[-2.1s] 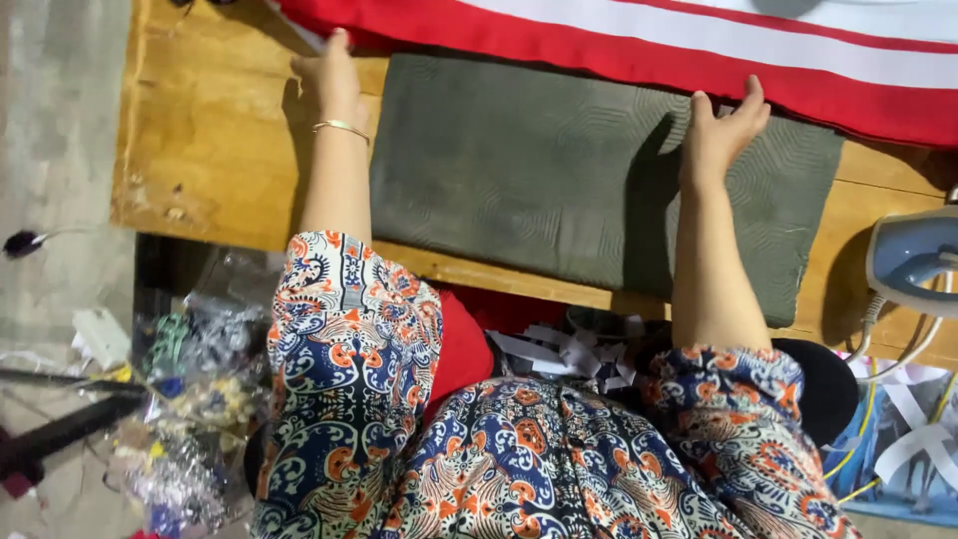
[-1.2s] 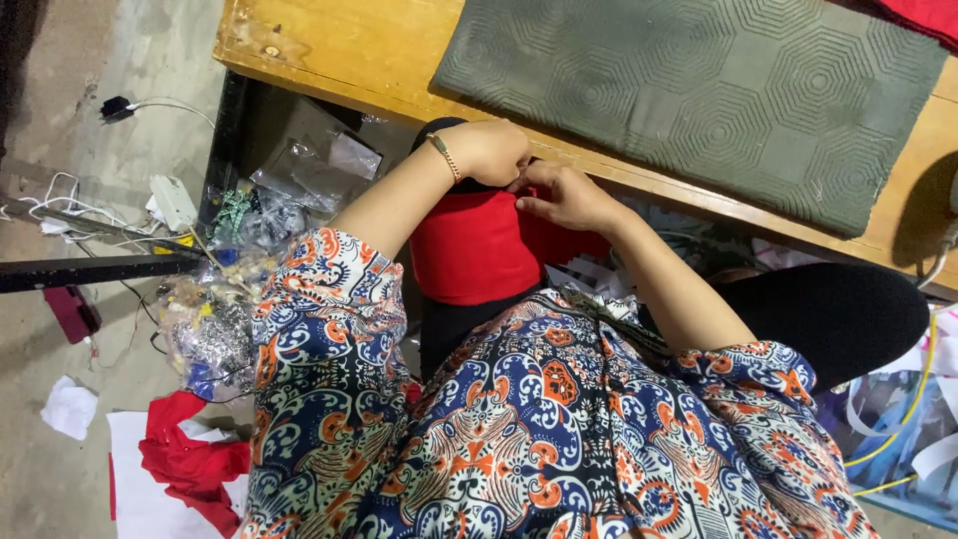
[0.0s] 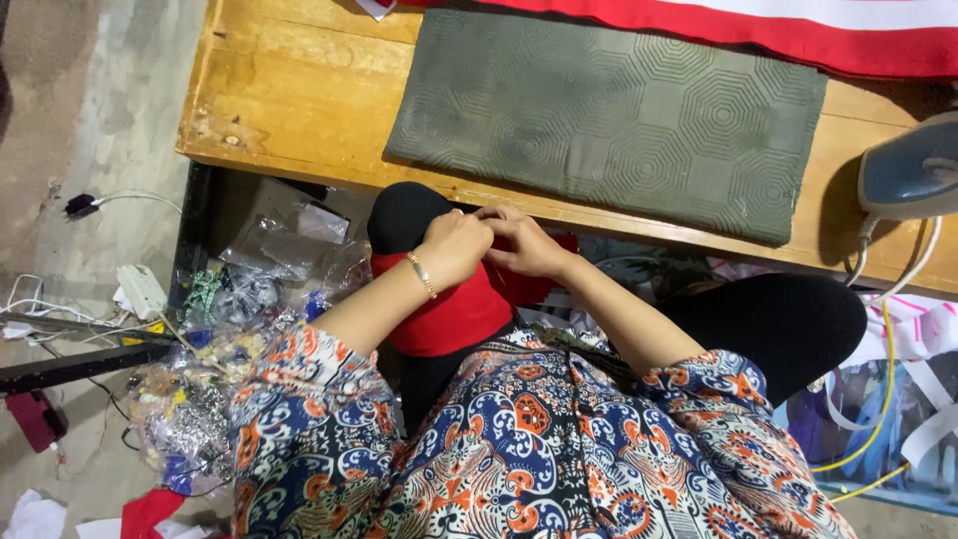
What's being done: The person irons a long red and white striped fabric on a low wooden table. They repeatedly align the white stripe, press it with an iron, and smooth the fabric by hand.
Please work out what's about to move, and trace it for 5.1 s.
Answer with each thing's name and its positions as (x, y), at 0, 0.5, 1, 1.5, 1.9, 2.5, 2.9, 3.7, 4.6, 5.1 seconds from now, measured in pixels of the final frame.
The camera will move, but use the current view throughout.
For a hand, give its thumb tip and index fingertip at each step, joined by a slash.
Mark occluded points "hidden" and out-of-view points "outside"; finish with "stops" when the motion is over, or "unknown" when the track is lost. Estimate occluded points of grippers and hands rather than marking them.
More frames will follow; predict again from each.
long plain red fabric strip: (467, 304) (428, 293) (457, 313) (486, 308) (459, 301) (424, 303) (448, 301) (460, 300) (562, 106) (526, 191)
left hand: (474, 246)/(474, 246) (466, 258)/(467, 247) (461, 256)/(459, 257) (458, 252)/(460, 254) (471, 265)/(475, 250) (461, 248)/(464, 243) (461, 254)/(461, 249) (463, 247)/(461, 247) (198, 51)/outside (399, 206)/(422, 154)
right hand: (477, 252)/(472, 234) (473, 260)/(473, 255) (473, 261)/(476, 249) (483, 253)/(482, 245) (483, 255)/(481, 251) (473, 255)/(473, 246) (470, 256)/(473, 244) (507, 267)/(520, 255) (837, 148)/(827, 140) (746, 258)/(752, 231)

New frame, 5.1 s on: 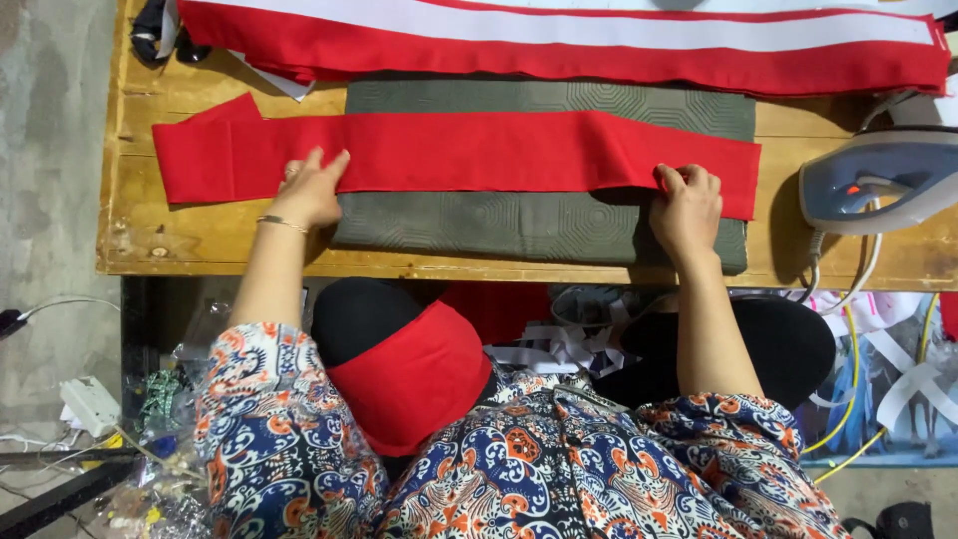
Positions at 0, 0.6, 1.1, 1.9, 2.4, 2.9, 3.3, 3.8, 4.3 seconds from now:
long plain red fabric strip: (434, 151) (458, 139) (449, 93) stops
blue and white electric iron: (880, 181) (880, 181) (880, 181) (872, 98) (889, 149) (908, 110) stops
left hand: (331, 210)/(345, 155) (289, 147)/(292, 153) (581, 59)/(562, 20) (489, 55)/(468, 29) (410, 1)/outside outside outside outside outside
right hand: (663, 198)/(662, 173) (668, 213)/(661, 178) (818, 196)/(834, 221) (898, 127)/(925, 129) (886, 189)/(924, 206) (871, 210)/(920, 231) (840, 218)/(880, 219) (644, 141)/(653, 128) (590, 124)/(603, 113)

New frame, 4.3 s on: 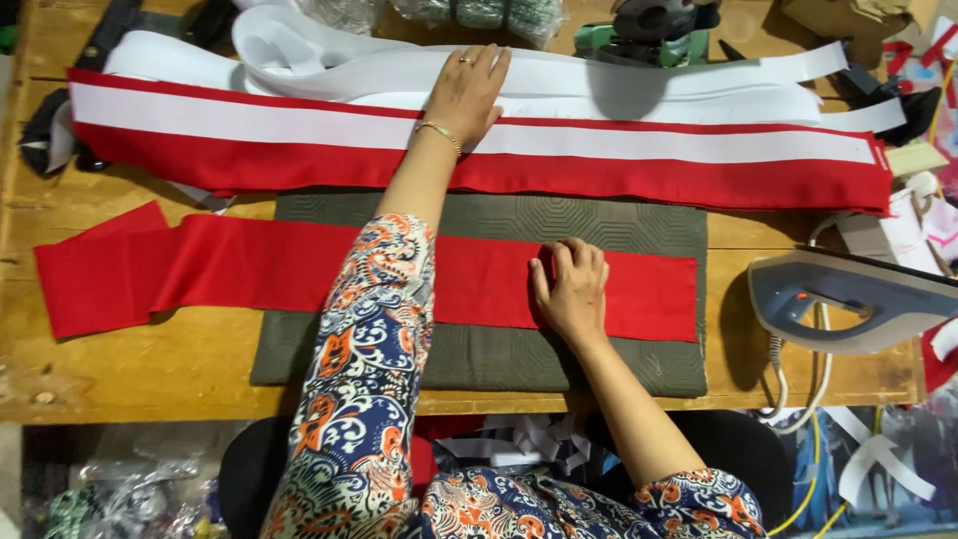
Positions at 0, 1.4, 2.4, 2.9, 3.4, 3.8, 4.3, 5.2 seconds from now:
long white fabric strip: (531, 72) (547, 73) (327, 156) (366, 267) (389, 255) (397, 230) (416, 223) (394, 224)
left hand: (499, 107)/(508, 49) (529, 61)/(506, 74) (142, 129)/(92, 110) (303, 180)/(278, 155) (496, 226)/(498, 209) (477, 225)/(469, 208) (450, 226)/(437, 217) (460, 228)/(446, 247)
right hand: (535, 262)/(547, 250) (530, 250)/(546, 235) (614, 178)/(613, 186) (602, 230)/(613, 233) (612, 244)/(622, 235) (648, 238)/(655, 234) (659, 244)/(663, 241) (660, 249)/(662, 247)

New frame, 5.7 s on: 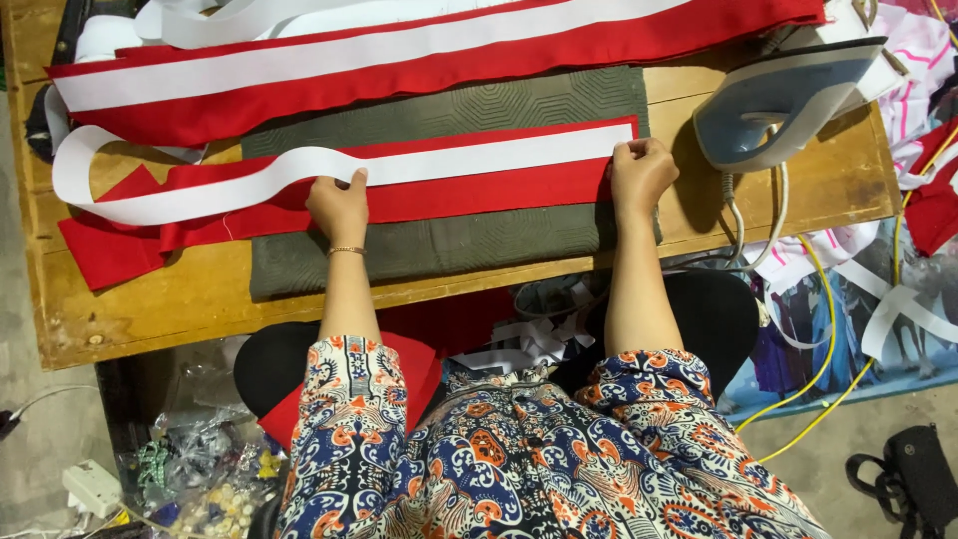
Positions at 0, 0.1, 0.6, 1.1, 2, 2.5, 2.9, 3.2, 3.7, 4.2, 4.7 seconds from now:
long white fabric strip: (307, 162) (306, 161) (311, 156) (295, 157) (300, 143) (301, 142) (302, 138) (304, 140) (296, 156) (299, 192) (298, 186)
left hand: (363, 173)/(349, 186) (358, 175)/(345, 189) (358, 169)/(346, 181) (345, 171)/(335, 184) (500, 166)/(506, 149) (496, 158)/(504, 149) (497, 156)/(492, 144) (418, 149)/(390, 121) (402, 154)/(364, 132) (389, 171)/(375, 170) (390, 165)/(376, 164)

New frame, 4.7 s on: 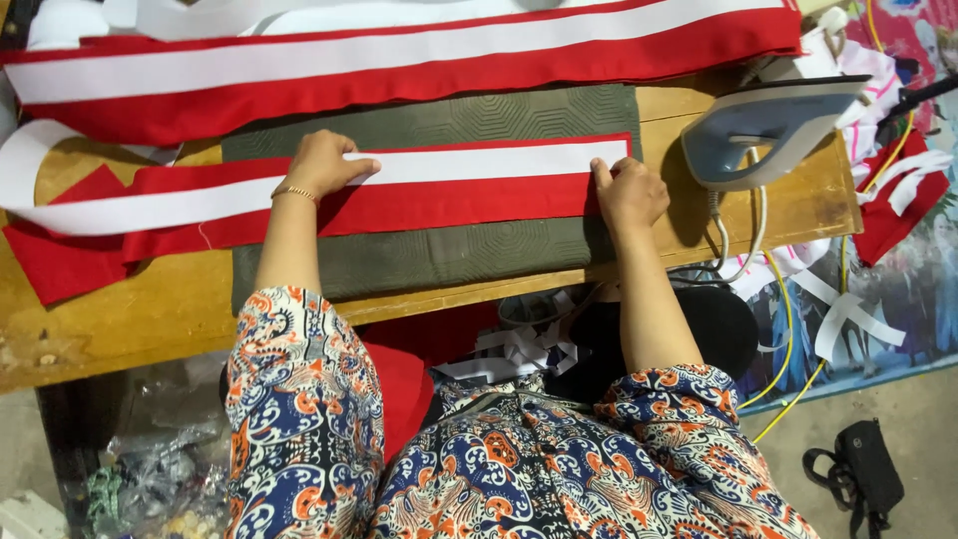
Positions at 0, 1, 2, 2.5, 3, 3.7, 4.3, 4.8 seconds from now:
long white fabric strip: (277, 186) (278, 165) (278, 165) (280, 174) (274, 181) (295, 177) (274, 182) (244, 179)
blue and white electric iron: (765, 132) (765, 132) (572, 151) (588, 157) (568, 167) (556, 176) (567, 164) (381, 171)
left hand: (375, 167)/(360, 166) (532, 206)/(520, 163) (375, 170)/(334, 159) (343, 177)/(318, 170) (325, 187)/(321, 181) (329, 185)/(326, 179) (318, 190)/(318, 179) (308, 188)/(309, 175)
right hand: (598, 163)/(615, 172) (702, 167)/(749, 178) (528, 135)/(584, 122) (557, 160)/(592, 124) (549, 176)/(575, 135) (509, 185)/(537, 153) (533, 175)/(573, 135) (367, 174)/(397, 137)

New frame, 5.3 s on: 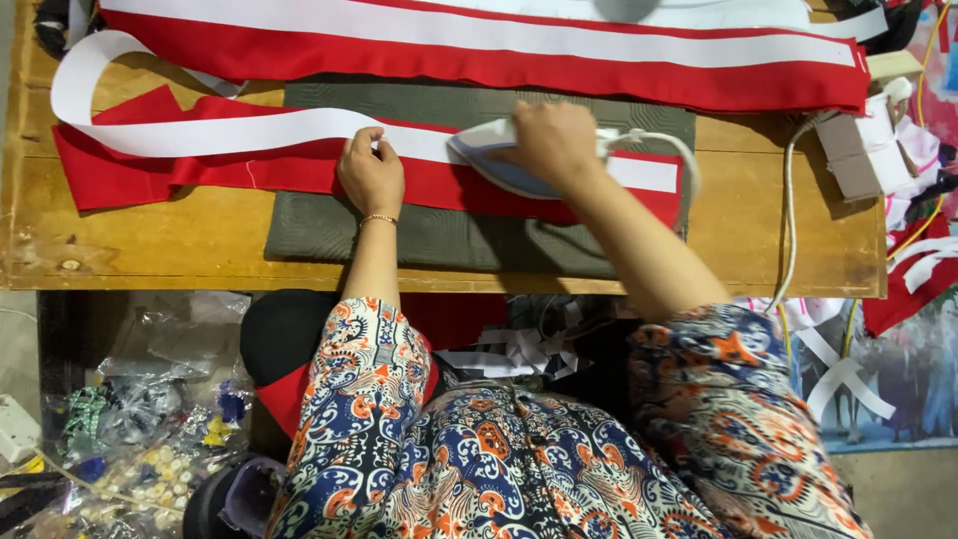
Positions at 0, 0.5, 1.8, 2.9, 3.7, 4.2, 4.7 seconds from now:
long white fabric strip: (329, 123) (333, 119) (336, 124) (360, 118) (351, 123) (318, 118) (307, 118)
blue and white electric iron: (527, 156) (676, 172) (657, 170) (569, 147) (685, 175) (571, 157) (463, 139)
left hand: (379, 145)/(382, 134) (384, 144)/(384, 137) (385, 145)/(388, 134) (394, 140)/(398, 129) (387, 146)/(390, 133) (370, 142)/(372, 127) (361, 145)/(361, 127)
right hand: (483, 154)/(527, 131) (651, 180)/(690, 148) (640, 161)/(692, 143) (535, 114)/(582, 134) (663, 169)/(715, 153) (533, 147)/(585, 132) (424, 123)/(476, 108)

